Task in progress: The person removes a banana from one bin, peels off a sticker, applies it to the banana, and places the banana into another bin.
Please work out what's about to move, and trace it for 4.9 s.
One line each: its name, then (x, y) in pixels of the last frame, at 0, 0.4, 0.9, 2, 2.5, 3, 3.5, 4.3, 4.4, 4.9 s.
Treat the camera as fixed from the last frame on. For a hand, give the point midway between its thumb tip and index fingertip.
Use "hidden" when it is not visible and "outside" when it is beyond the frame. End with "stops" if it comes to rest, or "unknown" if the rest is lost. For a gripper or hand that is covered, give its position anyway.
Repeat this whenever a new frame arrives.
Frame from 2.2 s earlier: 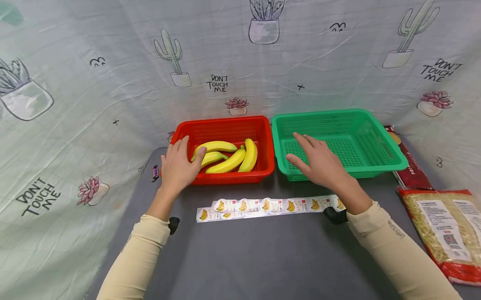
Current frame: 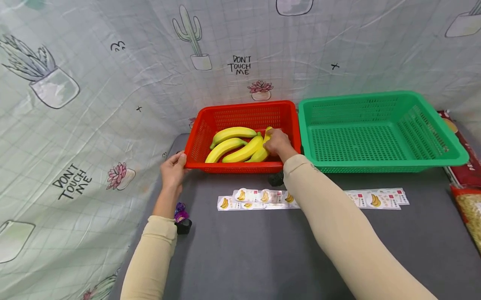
yellow banana: (264, 149) (263, 148) (261, 140) (271, 160) (305, 215) (316, 237) (313, 229) stops
left hand: (182, 153) (183, 153) (182, 152) (184, 151) (184, 152) (184, 152) (184, 152) (177, 164) (179, 170) (228, 187)
right hand: (265, 138) (264, 138) (262, 131) (270, 149) (295, 203) (306, 230) (304, 222) stops

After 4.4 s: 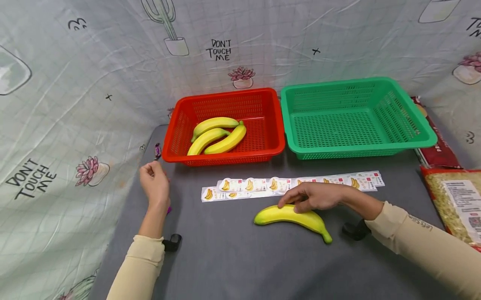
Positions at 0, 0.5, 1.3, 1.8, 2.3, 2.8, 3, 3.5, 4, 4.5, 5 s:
long white sticker strip: (298, 182) (298, 182) (298, 182) (299, 181) (299, 184) (306, 183) (304, 183) (305, 184) (306, 184) (311, 182) (284, 188)
white sticker with banana picture: (231, 184) (231, 184) (231, 184) (231, 182) (231, 180) (229, 180) (229, 180) (232, 181) (233, 180) (237, 177) (245, 174)
left hand: (156, 163) (210, 179) (222, 184) (221, 183) (220, 178) (219, 176) (220, 176) (221, 176) (221, 177) (218, 178) (215, 182)
right hand: (285, 210) (286, 210) (286, 209) (286, 208) (264, 176) (229, 176) (228, 175) (232, 176) (233, 176) (236, 173) (246, 170)

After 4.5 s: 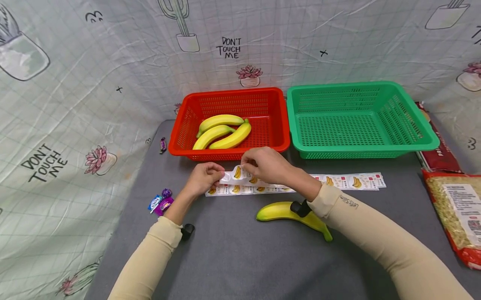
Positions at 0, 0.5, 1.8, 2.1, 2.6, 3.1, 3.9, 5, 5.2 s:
long white sticker strip: (316, 179) (288, 185) (301, 181) stops
white sticker with banana picture: (242, 172) (250, 169) (265, 170) (269, 167) (280, 170) (295, 205) stops
left hand: (223, 174) (219, 178) (260, 169) (261, 166) (271, 170) (284, 203) (283, 206) (288, 209) (288, 209)
right hand: (241, 168) (251, 166) (268, 168) (278, 166) (288, 178) (305, 210) (305, 212) (303, 211) (300, 208)

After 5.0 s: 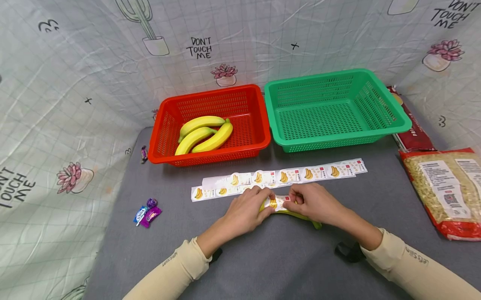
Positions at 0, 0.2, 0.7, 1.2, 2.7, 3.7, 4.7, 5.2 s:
yellow banana: (283, 206) (282, 205) (282, 206) (284, 206) (287, 207) (334, 111) (333, 132) (324, 133)
white sticker with banana picture: (280, 203) (279, 203) (280, 204) (281, 203) (280, 205) (326, 110) (331, 130) (323, 132)
left hand: (273, 205) (273, 206) (274, 205) (274, 205) (274, 206) (317, 111) (320, 135) (292, 94)
right hand: (288, 206) (284, 203) (283, 204) (286, 204) (402, 120) (405, 119) (403, 119) (399, 121)

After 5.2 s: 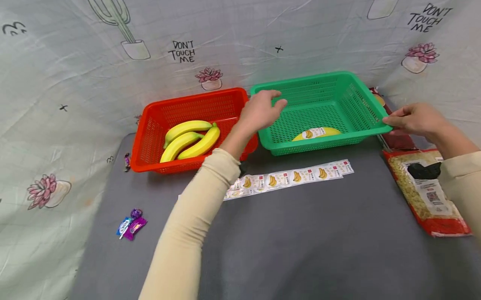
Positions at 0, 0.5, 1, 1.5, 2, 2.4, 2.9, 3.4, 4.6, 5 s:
yellow banana: (204, 145) (204, 145) (204, 145) (204, 145) (204, 145) (200, 149) (202, 148) (197, 138) (271, 209) (271, 210)
left hand: (280, 97) (130, 143) (131, 157) stops
right hand: (384, 122) (388, 118) (389, 120) (304, 88) (192, 135) (191, 149) (192, 148) (185, 137) (263, 212) (262, 212)

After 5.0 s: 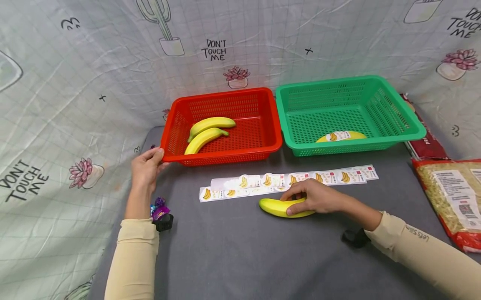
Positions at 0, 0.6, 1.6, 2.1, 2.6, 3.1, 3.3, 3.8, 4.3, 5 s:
white sticker with banana picture: (249, 181) (249, 181) (249, 180) (252, 180) (256, 180) (258, 182) (258, 182) (259, 179) stops
left hand: (161, 148) (211, 161) (233, 177) (236, 177) (238, 178) (241, 179) (242, 179) (241, 179) (237, 178) (234, 179)
right hand: (282, 209) (283, 208) (283, 208) (283, 207) (268, 176) (258, 177) (258, 177) (260, 175) stops

